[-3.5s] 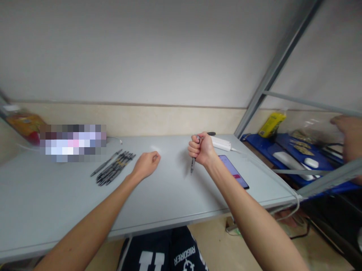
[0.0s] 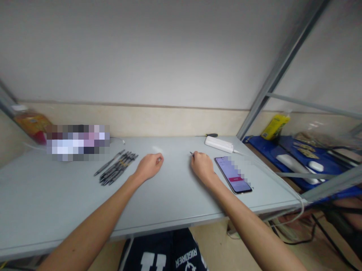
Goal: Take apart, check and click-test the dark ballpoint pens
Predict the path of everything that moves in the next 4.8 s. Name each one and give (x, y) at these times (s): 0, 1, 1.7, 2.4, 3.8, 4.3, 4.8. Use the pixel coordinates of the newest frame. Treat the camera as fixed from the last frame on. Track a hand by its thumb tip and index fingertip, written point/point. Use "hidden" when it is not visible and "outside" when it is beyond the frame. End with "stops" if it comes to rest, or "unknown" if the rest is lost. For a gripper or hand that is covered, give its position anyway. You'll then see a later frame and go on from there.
dark ballpoint pen: (192, 154) hidden hidden hidden hidden (218, 169) (218, 169)
left hand: (162, 160)/(163, 163) (161, 160)/(163, 162) (162, 160)/(163, 162) (162, 160)/(163, 162) (155, 158)/(156, 156) (148, 158)/(150, 155) (136, 150)/(135, 146)
right hand: (195, 157)/(193, 158) (210, 156)/(208, 156) (209, 157)/(206, 158) (212, 160)/(207, 160) (204, 160)/(201, 160) (191, 162)/(189, 163) (191, 163)/(189, 163)

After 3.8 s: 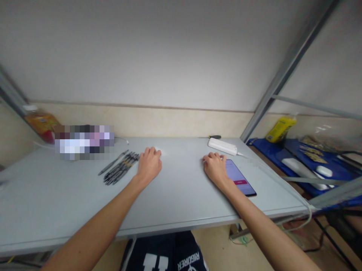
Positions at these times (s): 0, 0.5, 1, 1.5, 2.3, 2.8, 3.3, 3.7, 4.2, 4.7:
dark ballpoint pen: (113, 163) (113, 163) (113, 163) (110, 166) (141, 147) (178, 164) (182, 162) (181, 162) (180, 169) (177, 164)
left hand: (158, 159)/(160, 156) (151, 158)/(153, 155) (140, 150)/(138, 146) (128, 154)/(129, 152) (146, 144)/(149, 142) (180, 165)/(181, 160) (172, 161)/(174, 160) (175, 166)/(179, 165) (172, 169)/(173, 172) (171, 167)/(172, 169)
right hand: (208, 162)/(204, 161) (195, 164)/(192, 165) (194, 164)/(192, 165) (195, 165)/(192, 164) (194, 164)/(190, 162) (188, 162)/(188, 166) (188, 165)/(189, 156) (186, 167)/(185, 166) (183, 169)/(182, 172) (180, 161)/(181, 164)

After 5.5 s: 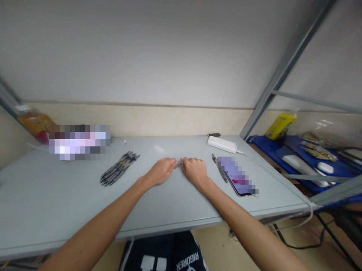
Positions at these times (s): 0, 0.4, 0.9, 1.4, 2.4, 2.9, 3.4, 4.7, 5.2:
dark ballpoint pen: (178, 163) (178, 162) (178, 160) (175, 157) (175, 154) (175, 154) (176, 155) (169, 152) (169, 152)
left hand: (177, 163)/(176, 169) (174, 161)/(175, 167) (176, 158)/(176, 160) (170, 155)/(168, 156) (168, 154)/(165, 155) (167, 153)/(165, 155) (168, 153)/(166, 156) (165, 150)/(164, 153) (165, 151)/(164, 153)
right hand: (183, 160)/(185, 164) (185, 160)/(187, 164) (183, 161)/(187, 162) (184, 159)/(184, 160) (191, 153)/(189, 154) (191, 154)/(189, 157) (190, 156)/(191, 155) (201, 150)/(201, 147) (201, 150)/(201, 147)

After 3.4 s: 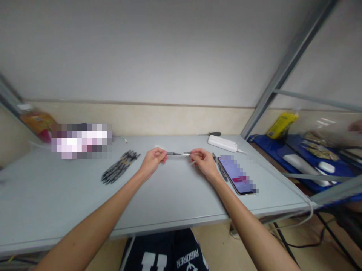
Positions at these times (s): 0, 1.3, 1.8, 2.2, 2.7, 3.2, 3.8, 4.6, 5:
dark ballpoint pen: (176, 154) (169, 151) (169, 151) (170, 151) (175, 153) stops
right hand: (190, 154)/(191, 154) (201, 149)/(201, 146) (201, 149)/(201, 146) (197, 151)/(197, 148) (190, 154)/(190, 151) (193, 150)/(192, 162) (188, 155)/(189, 155) (191, 152)/(191, 164) (190, 155)/(189, 158)

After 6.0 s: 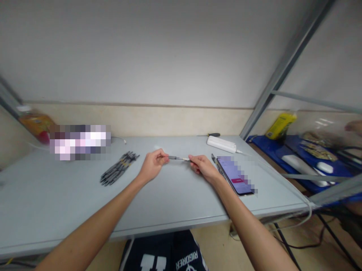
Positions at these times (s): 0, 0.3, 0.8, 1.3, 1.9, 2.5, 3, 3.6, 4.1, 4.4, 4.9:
dark ballpoint pen: (176, 158) (177, 159) (179, 160) (178, 163) (177, 164) (178, 162) (177, 164) (181, 158) (191, 153) (196, 152) (198, 151)
left hand: (169, 158)/(166, 160) (168, 159)/(169, 161) (175, 163)/(175, 166) (172, 163)/(168, 172) (168, 163)/(168, 170) (171, 163)/(168, 170) (168, 163)/(167, 168) (175, 162)/(172, 170) (177, 165)/(177, 168) (165, 160)/(165, 163) (162, 160)/(162, 163)
right hand: (189, 155)/(192, 166) (191, 156)/(199, 166) (190, 151)/(193, 163) (182, 165)/(183, 162) (180, 168)/(182, 168) (182, 165)/(182, 160) (181, 168)/(181, 166) (189, 153)/(187, 150) (201, 132)/(194, 138) (202, 129)/(204, 138) (205, 129)/(205, 138)

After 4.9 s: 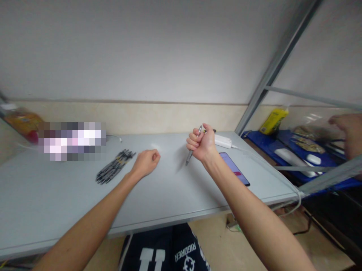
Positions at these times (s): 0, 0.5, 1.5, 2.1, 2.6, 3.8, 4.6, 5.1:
left hand: (159, 157)/(159, 160) (158, 157)/(159, 160) (159, 157)/(159, 160) (153, 155)/(154, 153) (146, 154)/(148, 152) (150, 154)/(152, 153) stops
right hand: (201, 125)/(201, 134) (200, 124)/(201, 134) (202, 127)/(202, 135) (193, 141)/(191, 138) (200, 152)/(198, 152) (204, 155)/(201, 155) stops

